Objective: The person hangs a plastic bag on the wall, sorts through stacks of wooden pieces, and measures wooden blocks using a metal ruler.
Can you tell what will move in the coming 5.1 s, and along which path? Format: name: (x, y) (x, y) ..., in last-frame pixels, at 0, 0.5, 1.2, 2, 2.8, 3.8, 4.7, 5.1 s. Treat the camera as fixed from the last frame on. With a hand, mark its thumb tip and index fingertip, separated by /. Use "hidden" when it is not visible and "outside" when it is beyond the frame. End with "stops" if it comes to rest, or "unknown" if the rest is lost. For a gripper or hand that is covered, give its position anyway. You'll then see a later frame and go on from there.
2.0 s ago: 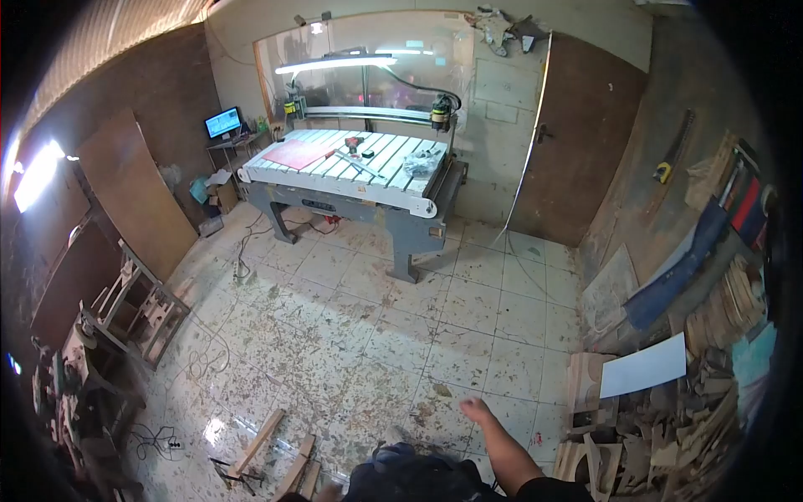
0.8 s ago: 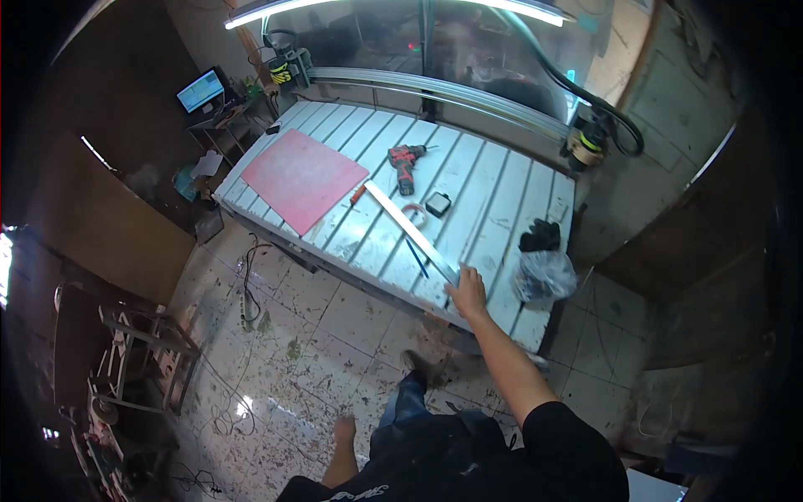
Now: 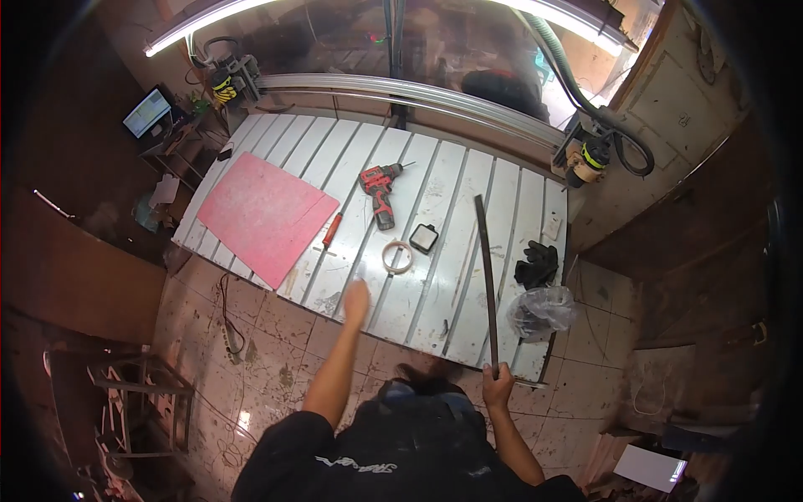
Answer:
long metal ruler: (487, 284) (468, 256) (471, 269) stops
blue pen: (370, 260) (336, 222) (334, 239) (408, 293) (428, 299) (504, 309) (512, 288) (484, 287)
red-handled screwdriver: (330, 236) (342, 216) (345, 239) (418, 297) (438, 295) (566, 365) (532, 320) (525, 317)
clear plastic bag of parts: (543, 312) (543, 312) (545, 310) (541, 310) (546, 313) (558, 321) (559, 311) (544, 312)
left hand: (363, 280)/(362, 287) (341, 235)/(329, 232) (352, 251)/(348, 251) (429, 313)/(421, 310) (441, 309)/(439, 306) (515, 327)/(504, 340) (538, 310)/(524, 312) (504, 306)/(496, 312)
right hand: (486, 365)/(493, 373) (464, 326)/(475, 326) (561, 326)/(569, 328) (553, 332)/(556, 326) (542, 337)/(551, 343) (561, 356)/(558, 353) (525, 324)/(520, 319) (564, 303)/(567, 290)

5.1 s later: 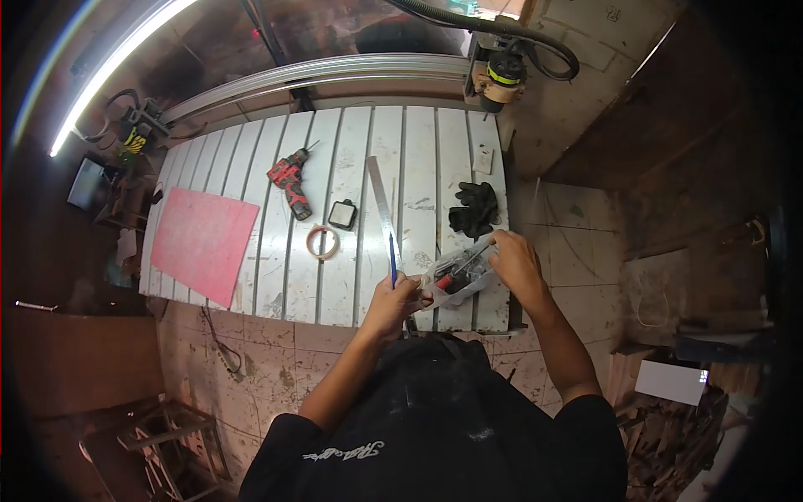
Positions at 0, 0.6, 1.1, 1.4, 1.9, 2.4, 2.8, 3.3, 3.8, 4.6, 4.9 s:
blue pen: (393, 261) (470, 259) hidden hidden hidden hidden hidden hidden hidden hidden hidden
clear plastic bag of parts: (460, 275) (478, 269) (464, 275) (462, 282) (461, 277) (469, 278) (483, 271) (479, 281) (479, 270) (623, 403) (665, 413)
roll of masking tape: (322, 242) (322, 242) (328, 248) (460, 258) (457, 277) (456, 287) (458, 288) (460, 288) hidden hidden hidden
small black square box with pale face: (343, 215) (343, 215) (343, 215) (343, 215) (343, 215) (405, 218) (470, 269) hidden hidden hidden hidden
left hand: (416, 277)/(408, 286) (482, 265)/(483, 251) (347, 254)/(339, 246) (434, 248)/(437, 241) (395, 220)/(388, 207) (400, 221)/(404, 212) (475, 288)/(461, 269) (435, 276)/(439, 278) (469, 297)/(468, 280) (608, 333)/(606, 346) (647, 385)/(640, 392)
right hand: (495, 254)/(495, 239) (499, 264)/(496, 251) (491, 256)/(491, 246) (486, 254)/(488, 246) (493, 248)/(491, 242) (497, 249)/(494, 243) (511, 244)/(502, 236) (503, 266)/(504, 248) (469, 270)/(481, 242) (665, 408)/(677, 369) (690, 411)/(699, 396)

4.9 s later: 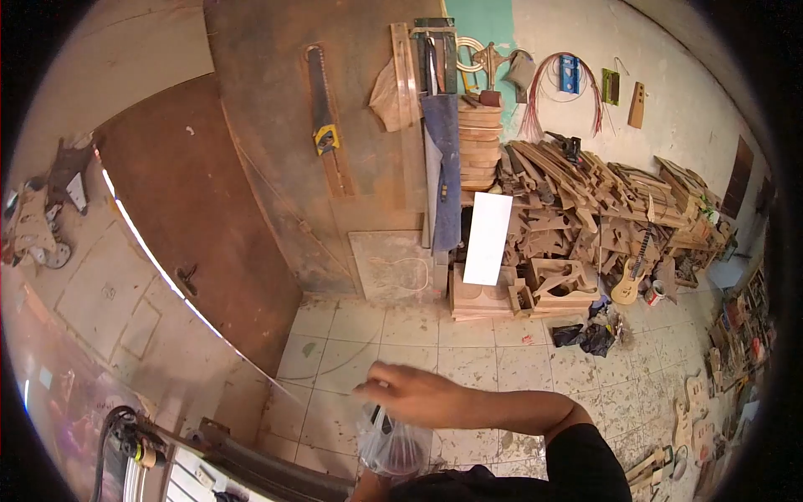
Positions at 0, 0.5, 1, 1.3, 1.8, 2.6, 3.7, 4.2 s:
clear plastic bag of parts: (393, 439) (409, 293) (409, 214) (426, 201) (431, 145) (429, 73) (436, 83) (441, 82)
small black square box with pale face: hidden hidden (397, 191) (415, 178) (416, 127) (417, 62) hidden hidden
left hand: (388, 421)/(408, 414) (398, 279)/(417, 280) (412, 211)/(406, 209) (421, 202)/(422, 204) (417, 148)/(427, 145) (410, 76)/(413, 76) (429, 86)/(421, 84) (456, 133)/(446, 130)
right hand: (388, 409)/(366, 396) (423, 251)/(417, 247) (432, 190)/(430, 180) (433, 160)/(436, 157) (433, 106)/(432, 109) (427, 34)/(431, 35) (433, 58)/(439, 50) (527, 333)/(530, 341)

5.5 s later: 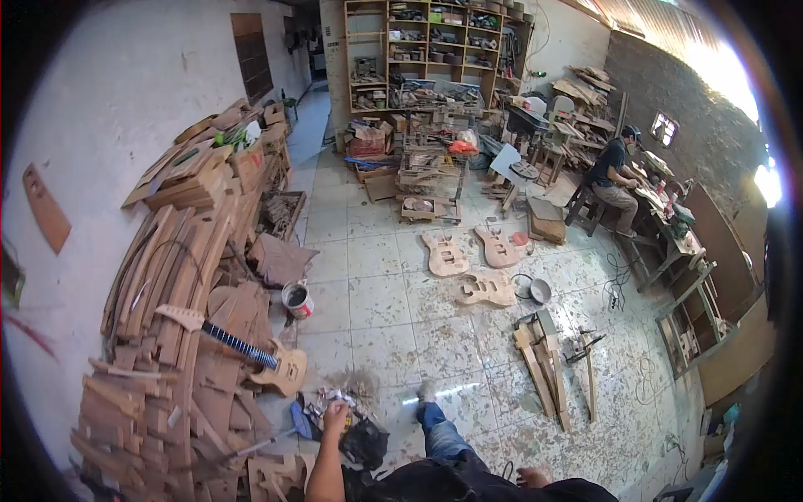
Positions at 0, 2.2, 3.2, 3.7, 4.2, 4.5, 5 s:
small flat green box: hidden hidden hidden (328, 108) (449, 104) stops
left hand: (346, 405)/(345, 405) (203, 139)/(199, 143) (247, 109)/(239, 113) (331, 93)/(337, 97) (434, 90)/(441, 89) (438, 94)/(444, 95) (413, 97)/(414, 94)
right hand: (519, 466)/(518, 471) (356, 183)/(360, 189) (371, 188)/(373, 194) (396, 196)/(396, 203) (410, 224)/(408, 228) (390, 238)/(387, 243) (420, 217)/(419, 221)

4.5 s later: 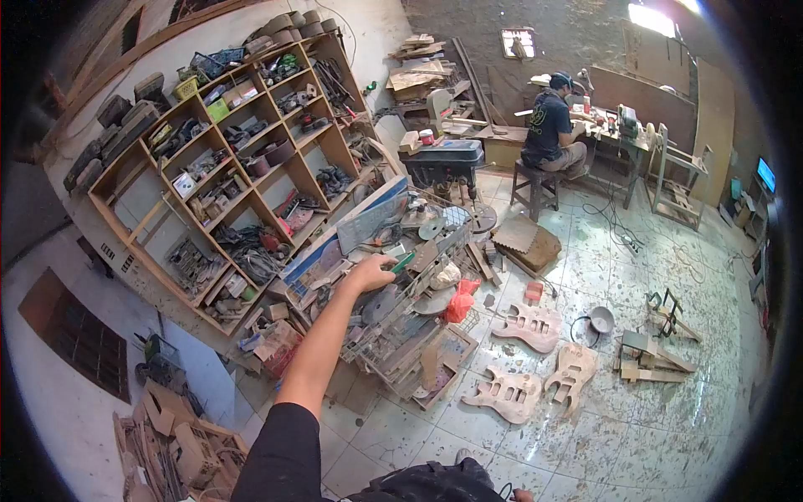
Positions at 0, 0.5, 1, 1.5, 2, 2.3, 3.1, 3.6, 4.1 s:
left hand: (392, 277)/(396, 261) (374, 348)/(369, 338) outside outside outside outside outside unknown
right hand: (512, 489)/(511, 492) (512, 438)/(511, 440) (455, 422)/(455, 422) (371, 442)/(375, 443) outside unknown

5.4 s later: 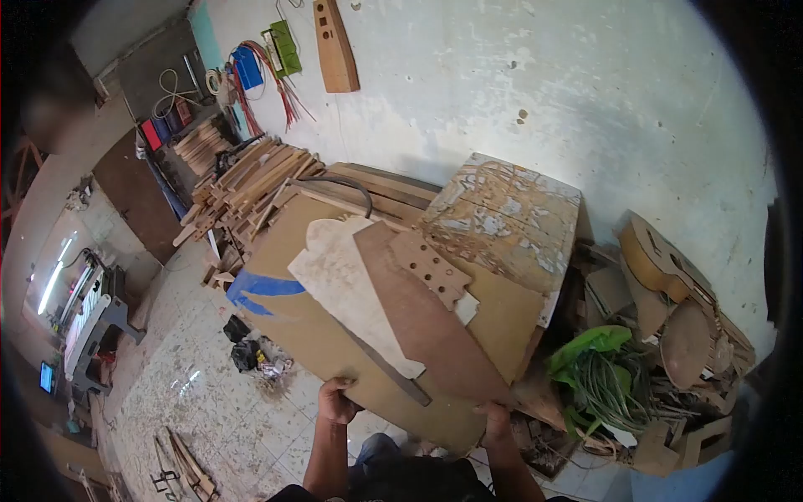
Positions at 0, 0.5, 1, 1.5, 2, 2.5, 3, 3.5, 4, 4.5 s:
brown board with blue tape and wooden templates: (383, 316) (266, 250) (289, 195) (356, 187) (354, 174) (354, 174) (354, 174) (354, 174) hidden hidden
white board with carved grooves: (508, 226) (508, 226) (508, 226) (508, 226) (508, 226) (450, 263) (357, 274) (353, 208) (379, 197) (379, 197)
left hand: (346, 382)/(355, 363) (253, 315)/(261, 294) (279, 229)/(285, 215) (363, 209)/(364, 211) (395, 220)/(406, 222) (360, 278)/(371, 281) (291, 340)/(303, 333) (333, 251)/(342, 247) (396, 224)/(404, 230) (398, 227)/(404, 234)
right hand: (476, 407)/(474, 386) (361, 313)/(356, 305) (411, 350)/(419, 348) (425, 411)/(431, 411) (550, 322)/(564, 324) (504, 323)/(515, 326) (446, 285)/(451, 281) (508, 358)/(509, 354) (497, 377)/(499, 372) (479, 357)/(482, 352)

